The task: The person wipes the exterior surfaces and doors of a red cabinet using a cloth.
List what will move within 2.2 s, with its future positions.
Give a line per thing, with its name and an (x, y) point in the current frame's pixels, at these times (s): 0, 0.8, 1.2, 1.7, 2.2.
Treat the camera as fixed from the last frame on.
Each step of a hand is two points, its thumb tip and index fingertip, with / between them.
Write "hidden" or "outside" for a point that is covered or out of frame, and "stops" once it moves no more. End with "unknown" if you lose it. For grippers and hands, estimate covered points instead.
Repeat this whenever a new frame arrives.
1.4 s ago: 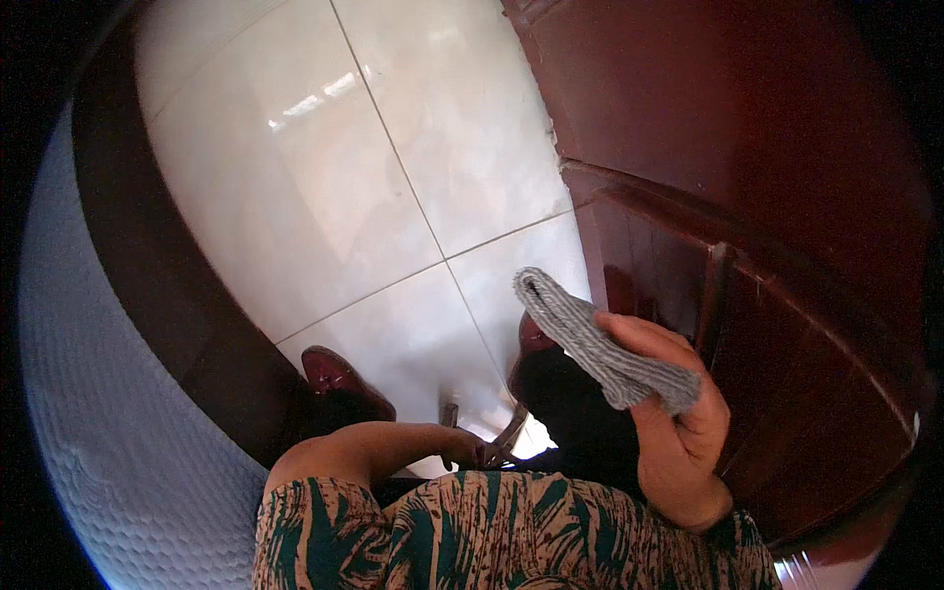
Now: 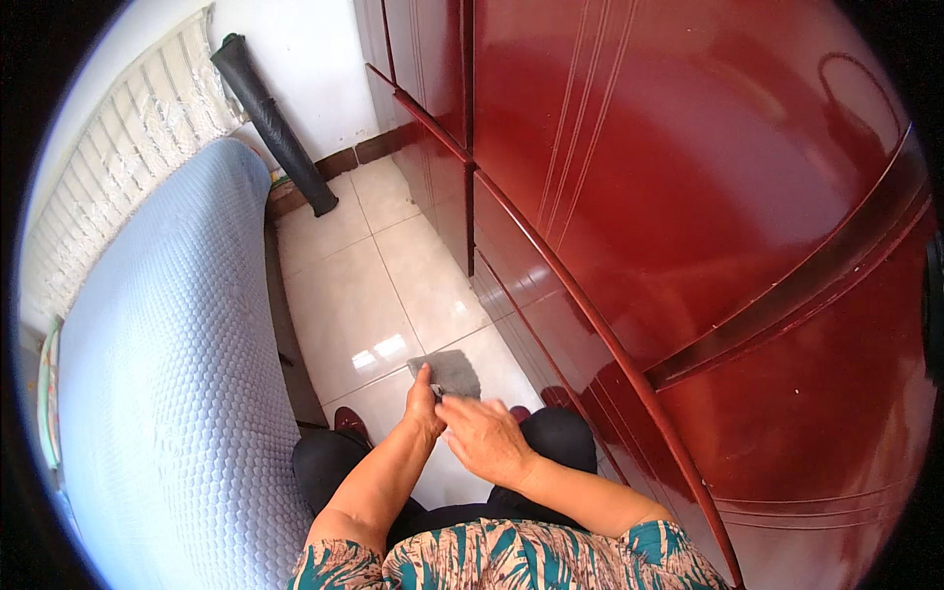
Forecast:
gray cloth: (448, 375) (495, 298) (538, 396) (495, 334) (473, 266)
left hand: (427, 361)/(447, 365) (512, 315)/(497, 305) (525, 370)/(538, 376) (508, 336)/(515, 340) (481, 272)/(488, 275)
right hand: (451, 437)/(446, 415) (466, 479)/(468, 477) (468, 478)/(468, 469) (467, 472)/(469, 466) (457, 487)/(461, 475)

